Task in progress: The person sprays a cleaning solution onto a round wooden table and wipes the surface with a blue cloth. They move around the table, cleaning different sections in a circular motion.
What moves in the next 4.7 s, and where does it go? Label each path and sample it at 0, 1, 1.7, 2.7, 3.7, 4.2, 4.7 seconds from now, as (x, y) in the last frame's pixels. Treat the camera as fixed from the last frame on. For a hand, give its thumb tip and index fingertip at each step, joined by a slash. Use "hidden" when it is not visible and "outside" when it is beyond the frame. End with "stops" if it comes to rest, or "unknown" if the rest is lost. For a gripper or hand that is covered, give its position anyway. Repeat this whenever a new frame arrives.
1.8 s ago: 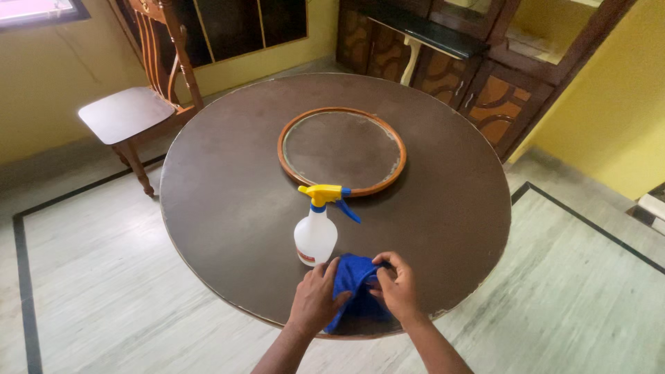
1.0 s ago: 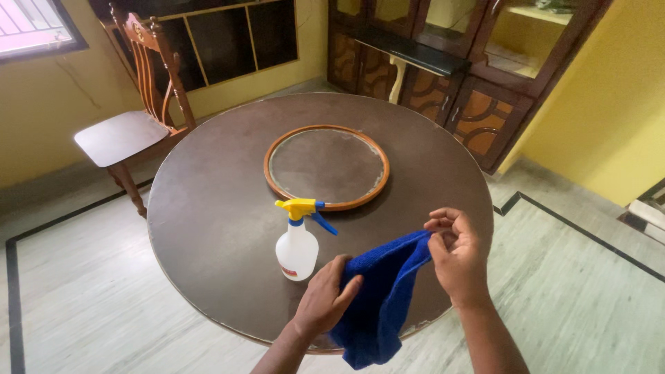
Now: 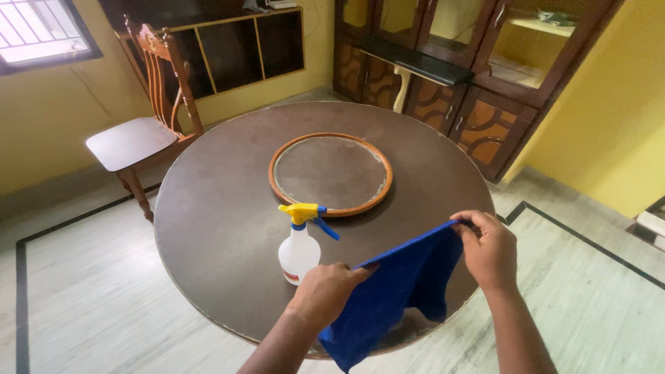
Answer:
blue cloth: (395, 291) (361, 295) (368, 283) (397, 253) (385, 268) (390, 277) (382, 260)
left hand: (345, 284)/(372, 267) (372, 267)/(335, 235) (389, 255)/(359, 216) (357, 294)/(383, 287) (320, 278)/(315, 278) (330, 316)/(332, 291) (357, 319)/(347, 271)
right hand: (456, 224)/(455, 217) (390, 273)/(383, 268) (386, 242)/(386, 235) (437, 221)/(437, 210) (447, 238)/(446, 224) (430, 228)/(424, 215) (420, 215)/(411, 201)

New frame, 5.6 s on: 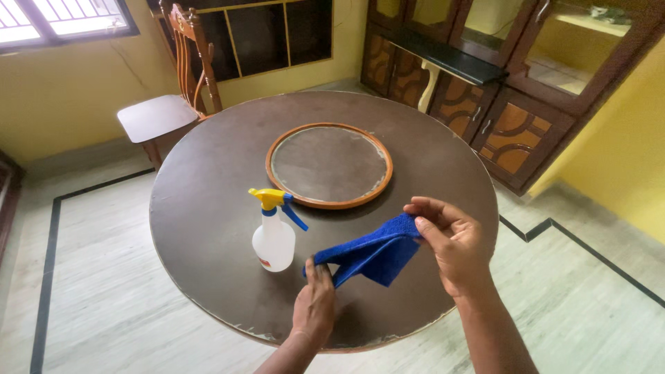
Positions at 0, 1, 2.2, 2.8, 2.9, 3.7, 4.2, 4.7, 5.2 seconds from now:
blue cloth: (374, 252) (362, 301) (359, 293) (353, 288) (350, 289) (332, 289) (333, 289) (334, 280) (356, 273)
left hand: (322, 294)/(319, 263) (300, 281)/(302, 269) (307, 294)/(283, 267) (311, 303)/(293, 263) (309, 310)/(304, 276) (309, 309)/(306, 288) (302, 293)/(302, 296) (324, 285)/(306, 269) (282, 246)/(249, 223)
right hand: (418, 219)/(413, 202) (433, 276)/(431, 273) (411, 297)/(427, 291) (398, 287)/(399, 281) (390, 282)/(389, 273) (322, 299)/(328, 279) (306, 318)/(306, 305) (340, 309)/(328, 269) (370, 288)/(371, 269)

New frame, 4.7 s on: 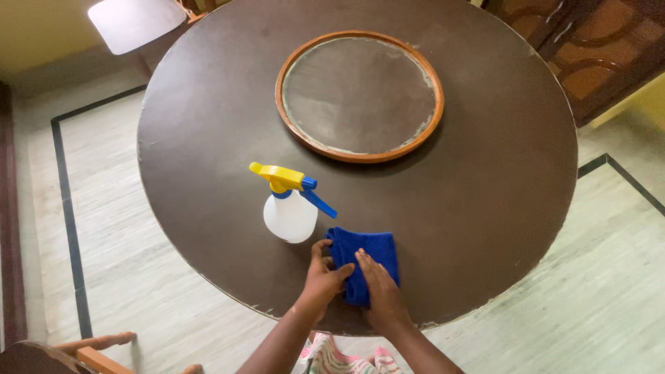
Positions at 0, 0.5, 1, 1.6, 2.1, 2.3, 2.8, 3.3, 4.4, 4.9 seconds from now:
blue cloth: (364, 262) (391, 249) (399, 248) (403, 248) (448, 232) (436, 217) (417, 243) (412, 239) (388, 194) (389, 192)
white spray bottle with yellow and blue head: (288, 206) (288, 206) (297, 209) (288, 234) (271, 242) (272, 251) (269, 260) stops
left hand: (351, 267)/(332, 243) (303, 219)/(264, 189) (308, 210)/(289, 186) (299, 215)/(291, 193) (297, 217)/(290, 207) (305, 235)/(297, 210) (302, 248)/(305, 215) (303, 258)/(310, 227) (301, 258)/(309, 232) (301, 259)/(310, 235)
right hand: (368, 297)/(357, 251) (405, 268)/(409, 247) (411, 264)/(415, 245) (411, 260)/(418, 242) (446, 239)/(464, 226) (437, 238)/(448, 215) (399, 279)/(396, 238) (393, 266)/(394, 230) (381, 214)/(374, 189) (380, 215)/(370, 181)

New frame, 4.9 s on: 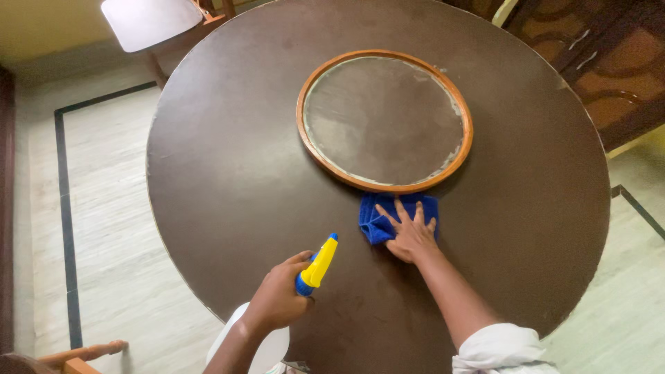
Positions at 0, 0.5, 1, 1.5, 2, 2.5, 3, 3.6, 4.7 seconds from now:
blue cloth: (398, 217) (398, 214) (396, 229) (396, 246) (395, 255) (395, 276) (396, 282) (395, 294) (399, 348)
white spray bottle with yellow and blue head: (279, 310) (275, 315) (276, 330) (277, 348) (273, 358) (279, 356) (275, 363) outside outside
left hand: (307, 300)/(316, 271) (307, 303)/(315, 269) (310, 320)/(317, 280) (310, 335)/(317, 297) (307, 342)/(313, 305) (302, 333)/(304, 313) (295, 341)/(293, 305) (284, 352)/(280, 309) outside/(266, 349)
right hand: (388, 242)/(378, 205) (384, 233)/(378, 211) (382, 252)/(376, 228) (382, 270)/(375, 244) (387, 283)/(374, 253) (381, 303)/(372, 273) (382, 310)/(372, 278) (378, 322)/(371, 292) outside/(373, 337)

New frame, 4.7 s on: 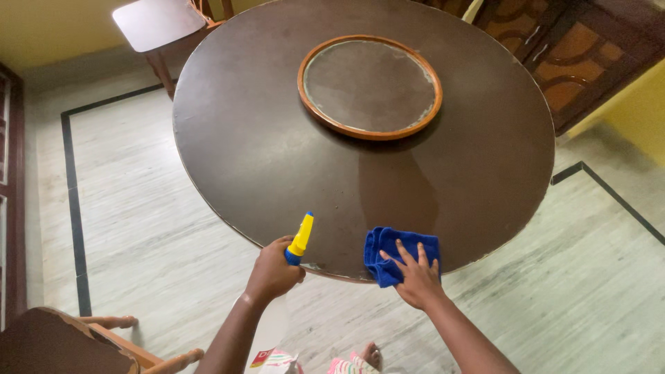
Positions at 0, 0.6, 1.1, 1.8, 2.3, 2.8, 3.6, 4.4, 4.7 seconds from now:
blue cloth: (402, 256) (402, 261) (397, 270) (391, 287) (379, 307) (375, 259) (386, 210) (365, 156) (373, 178)
white spray bottle with yellow and blue head: (279, 291) (271, 296) (261, 309) (248, 325) (245, 334) (243, 337) (262, 305) (261, 291) (259, 288)
left hand: (299, 275)/(300, 245) (293, 281)/(292, 247) (284, 294)/(282, 257) (272, 309)/(273, 272) (270, 321)/(270, 284) (266, 318)/(264, 279) (280, 283)/(275, 263) (276, 269)/(268, 255) (275, 266)/(266, 257)
right hand: (384, 279)/(381, 251) (384, 283)/(381, 257) (382, 290)/(378, 268) (376, 304)/(379, 285) (377, 306)/(382, 307) (384, 247)/(382, 237) (383, 208)/(382, 193) (382, 154)/(374, 148) (369, 191)/(359, 180)

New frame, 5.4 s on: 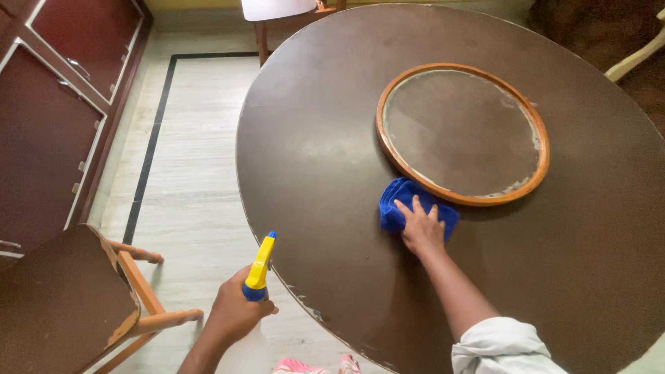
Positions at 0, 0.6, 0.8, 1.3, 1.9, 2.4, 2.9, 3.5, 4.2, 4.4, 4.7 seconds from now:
blue cloth: (418, 209) (416, 203) (416, 203) (415, 225) (417, 252) (419, 279) (410, 312) (396, 337) (373, 367) outside (340, 346)
white spray bottle with yellow and blue head: (247, 320) (247, 328) (249, 334) (252, 339) (258, 342) (258, 354) outside outside outside outside outside
left hand: (275, 305)/(270, 267) (273, 316)/(268, 280) (277, 319)/(270, 282) (277, 327)/(274, 291) (287, 330)/(283, 288) (287, 342)/(288, 296) (277, 365)/(279, 311) (264, 372)/(269, 317) outside/(244, 339) outside/(233, 336) outside/(225, 337)
right hand: (410, 227)/(396, 201) (413, 218)/(398, 192) (412, 223)/(398, 195) (408, 249)/(393, 218) (409, 274)/(395, 242) (410, 302)/(396, 267) (403, 339)/(387, 299) (376, 368)/(374, 324) outside/(359, 350) outside/(349, 359) (354, 370)/(343, 335)

